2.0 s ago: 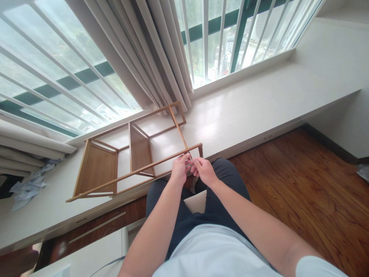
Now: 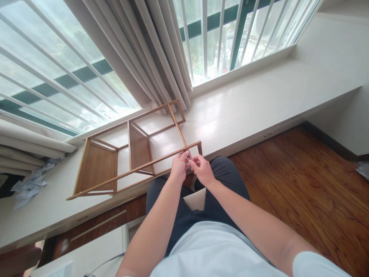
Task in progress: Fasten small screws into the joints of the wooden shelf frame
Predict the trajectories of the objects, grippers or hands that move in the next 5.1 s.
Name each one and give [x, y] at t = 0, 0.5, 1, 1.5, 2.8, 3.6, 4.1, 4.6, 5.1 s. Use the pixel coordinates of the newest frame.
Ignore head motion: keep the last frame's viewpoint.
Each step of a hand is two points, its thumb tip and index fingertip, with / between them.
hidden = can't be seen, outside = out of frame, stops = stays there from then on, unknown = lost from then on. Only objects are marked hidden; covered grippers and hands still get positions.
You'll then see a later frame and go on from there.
right hand: [190, 161]/[191, 163] [193, 156]/[192, 162] [193, 157]/[193, 162] [196, 155]/[193, 163] [192, 157]/[190, 162] [192, 156]/[191, 163] [196, 156]/[191, 162] [189, 159]/[190, 163] [188, 160]/[189, 162]

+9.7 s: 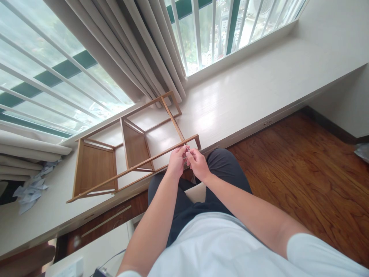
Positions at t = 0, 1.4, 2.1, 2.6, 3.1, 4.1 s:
right hand: [187, 153]/[186, 157] [190, 151]/[187, 156] [186, 153]/[188, 157] [187, 152]/[187, 158] [192, 147]/[187, 155] [192, 148]/[187, 157]

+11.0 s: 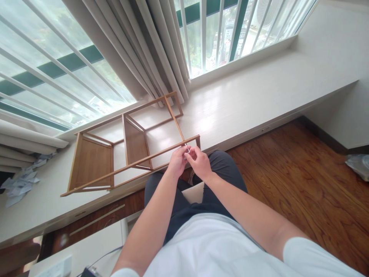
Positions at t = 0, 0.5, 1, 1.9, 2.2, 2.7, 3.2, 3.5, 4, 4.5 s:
right hand: [186, 154]/[189, 155] [189, 150]/[188, 155] [190, 149]/[188, 154] [192, 148]/[188, 155] [187, 151]/[188, 155] [185, 152]/[188, 154] [186, 152]/[188, 154] [189, 149]/[187, 155] stops

